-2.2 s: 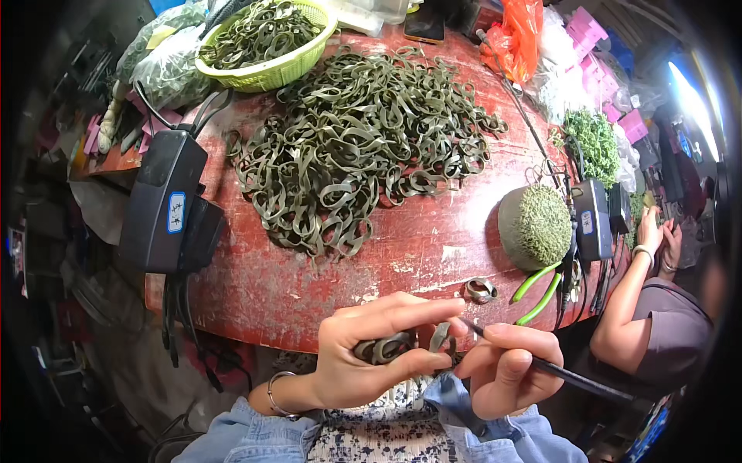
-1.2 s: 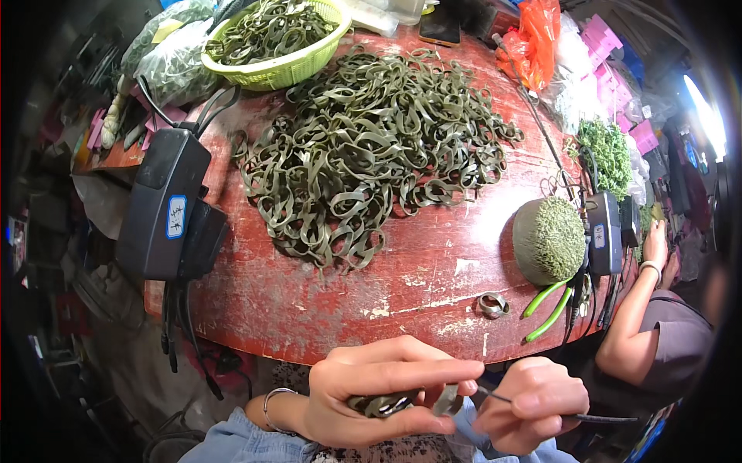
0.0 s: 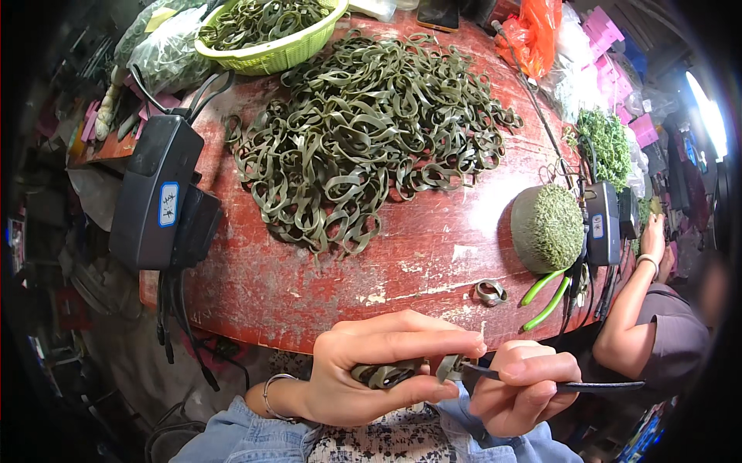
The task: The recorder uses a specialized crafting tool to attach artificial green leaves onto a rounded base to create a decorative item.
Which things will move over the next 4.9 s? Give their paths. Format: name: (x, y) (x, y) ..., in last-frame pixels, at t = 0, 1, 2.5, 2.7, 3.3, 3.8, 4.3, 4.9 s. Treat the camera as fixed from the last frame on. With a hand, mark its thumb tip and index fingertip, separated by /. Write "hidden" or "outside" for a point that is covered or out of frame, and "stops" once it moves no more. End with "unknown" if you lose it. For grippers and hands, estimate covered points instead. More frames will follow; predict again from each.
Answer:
long black metal blade tool: (553, 385) (479, 360) (480, 323) (492, 339) (520, 358) (556, 368) (558, 379) (565, 365)
bunch of dark green loops: (386, 373) (365, 302) (325, 297) (331, 314) (359, 344) (373, 357) (381, 355) (385, 353)
dark green twisted loop: (450, 368) (418, 308) (401, 289) (405, 307) (424, 330) (440, 344) (447, 346) (453, 347)
left hand: (456, 392)/(469, 342) (425, 309)/(417, 289) (370, 281)/(373, 254) (384, 316)/(396, 280) (431, 341)/(431, 295) (452, 360)/(449, 312) (450, 355)/(459, 320) (451, 358)/(463, 319)
right hand: (551, 395)/(517, 366) (424, 334)/(443, 306) (431, 302)/(425, 306) (446, 322)/(425, 321) (476, 355)/(484, 306) (514, 382)/(482, 345) (519, 393)/(505, 348) (527, 375)/(497, 343)

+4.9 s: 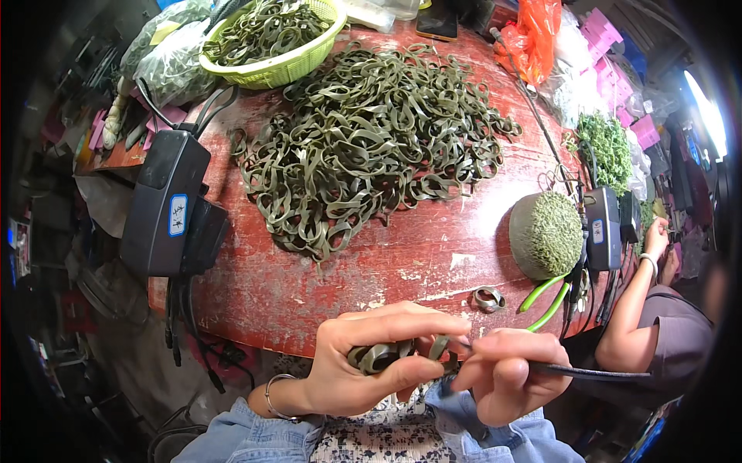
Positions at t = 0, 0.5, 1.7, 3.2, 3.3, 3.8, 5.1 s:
long black metal blade tool: (550, 369) (551, 358) (560, 361) (542, 403) (548, 398) (558, 385) (598, 368)
bunch of dark green loops: (379, 355) (381, 357) (383, 351) (384, 369) (386, 365) (389, 363) (391, 386)
dark green twisted loop: (443, 351) (445, 347) (447, 337) (445, 351) (446, 347) (448, 347) (466, 358)
left hand: (441, 361)/(453, 324) (447, 360)/(452, 324) (452, 356)/(453, 320) (458, 371)/(458, 324) (458, 369)/(458, 322) (460, 365)/(462, 321) (462, 355)/(488, 323)
right hand: (510, 378)/(485, 347) (511, 354)/(480, 335) (524, 355)/(506, 324) (473, 388)/(479, 360) (482, 379)/(487, 349) (510, 380)/(496, 348) (553, 377)/(509, 356)

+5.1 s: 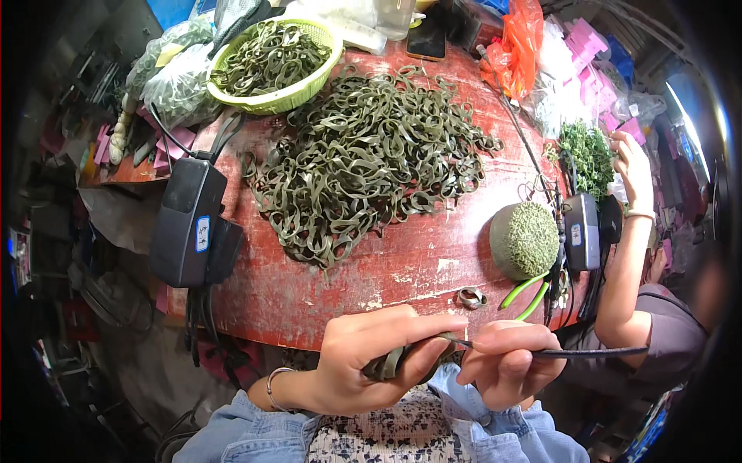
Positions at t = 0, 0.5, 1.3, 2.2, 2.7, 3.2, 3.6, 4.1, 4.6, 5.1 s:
long black metal blade tool: (552, 353) (567, 340) (576, 329) (428, 268) (468, 272) (511, 292) (501, 335) (570, 330) (556, 345) (563, 333)
bunch of dark green loops: (387, 365) (398, 357) (387, 327) (358, 277) (347, 269) (373, 310) (400, 327) (394, 315) (396, 316) (398, 319)
dark green twisted loop: (444, 343) (441, 315) (439, 328) hidden hidden hidden hidden hidden hidden hidden
dark green twisted loop: hidden hidden hidden hidden (418, 217) (449, 300) (453, 288) (446, 307) (446, 316) (453, 321)
left hand: (442, 340)/(460, 315) (423, 318)/(449, 267) (437, 318)/(454, 302) (367, 245)/(388, 231) (384, 259)/(380, 258) (428, 315)/(431, 288) (440, 319)/(445, 266) (452, 332)/(464, 278) (454, 339)/(459, 301) (460, 346)/(466, 304)
right hand: (513, 357)/(478, 341) (509, 314)/(496, 296) (531, 339)/(487, 325) (418, 217)/(429, 207) (436, 239)/(439, 230) (480, 284)/(455, 293) (444, 304)/(462, 292) (520, 342)/(512, 289) (510, 353)/(491, 315) (512, 326)/(488, 309)

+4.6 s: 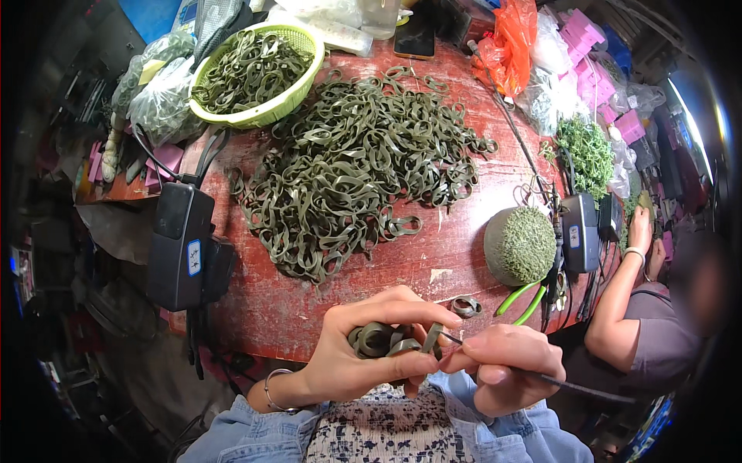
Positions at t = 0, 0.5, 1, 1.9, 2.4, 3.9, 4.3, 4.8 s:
long black metal blade tool: (539, 376) (549, 360) (552, 349) (549, 353) (556, 335) (549, 338) (548, 336) (588, 289)
bunch of dark green loops: (383, 340) (384, 344) (384, 342) (382, 341) (373, 347) (379, 339) (377, 339) (394, 350)
left hand: (439, 364)/(446, 323) (445, 370)/(453, 327) (443, 366)/(454, 322) (441, 354)/(451, 321) (429, 345)/(444, 327) (434, 345)/(447, 334) (430, 341)/(446, 326) (439, 342)/(453, 301)
right hand: (491, 384)/(476, 342) (497, 353)/(475, 335) (510, 345)/(477, 330) (525, 351)/(488, 325) (521, 346)/(481, 339) (508, 340)/(476, 329) (509, 336)/(476, 325) (562, 274)/(521, 270)

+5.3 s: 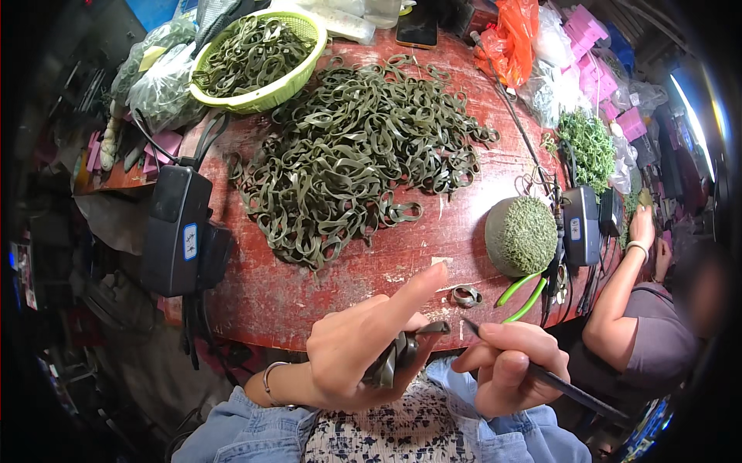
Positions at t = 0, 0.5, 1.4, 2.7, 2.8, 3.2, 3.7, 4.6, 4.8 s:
long black metal blade tool: (543, 374) (543, 331) (412, 275) (435, 279) (456, 287) (501, 315) (482, 347) (573, 347) (571, 370)
bunch of dark green loops: (394, 357) (347, 214) hidden hidden hidden hidden hidden hidden hidden
dark green twisted loop: hidden hidden hidden (436, 242) (442, 237) (436, 284) (443, 284) (451, 335) (457, 335)
left hand: (422, 327)/(425, 262) (381, 192)/(359, 125) (295, 2)/(281, 12) (398, 253)/(399, 229) (403, 256)/(407, 232) (433, 304)/(433, 261) (431, 295)/(431, 250) (460, 364)/(463, 305) (470, 365)/(469, 309)
right hand: (494, 357)/(485, 324) (507, 300)/(486, 282) (389, 236)/(413, 226) (431, 249)/(446, 236) (440, 250)/(454, 238) (451, 297)/(439, 285) (451, 300)/(467, 283) (510, 365)/(499, 333) (501, 371)/(504, 339)

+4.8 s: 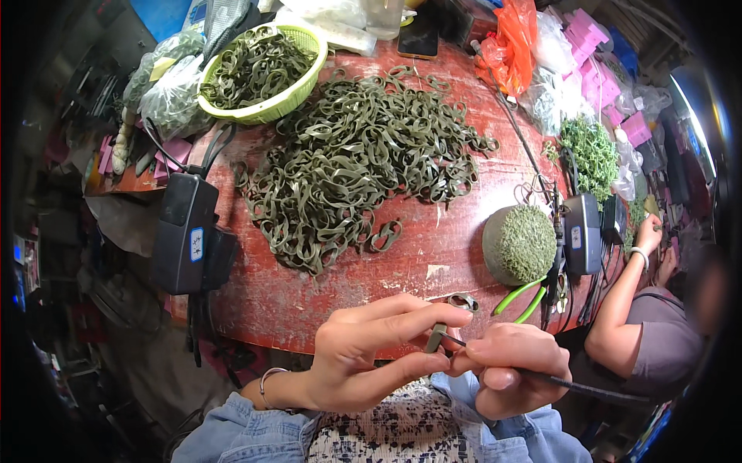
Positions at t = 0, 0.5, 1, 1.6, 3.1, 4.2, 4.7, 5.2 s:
long black metal blade tool: (547, 379) (554, 362) (548, 358) (549, 354) (556, 348) (560, 346) (576, 307) (496, 384)
dark green twisted loop: (437, 339) (439, 347) (440, 343) (440, 340) (446, 336) (437, 321) (417, 342) (394, 364)
left hand: (449, 368)/(452, 315) (445, 374)/(456, 323) (445, 367)/(456, 319) (446, 365)/(462, 317) (443, 359)/(458, 310) (435, 338)/(448, 292) (416, 361)/(432, 325) (403, 385)/(412, 340)
right hand: (476, 375)/(480, 344) (494, 363)/(479, 337) (502, 353)/(481, 333) (515, 354)/(483, 334) (530, 336)/(492, 328) (527, 336)/(490, 317) (578, 289)/(538, 294) (472, 392)/(432, 367)

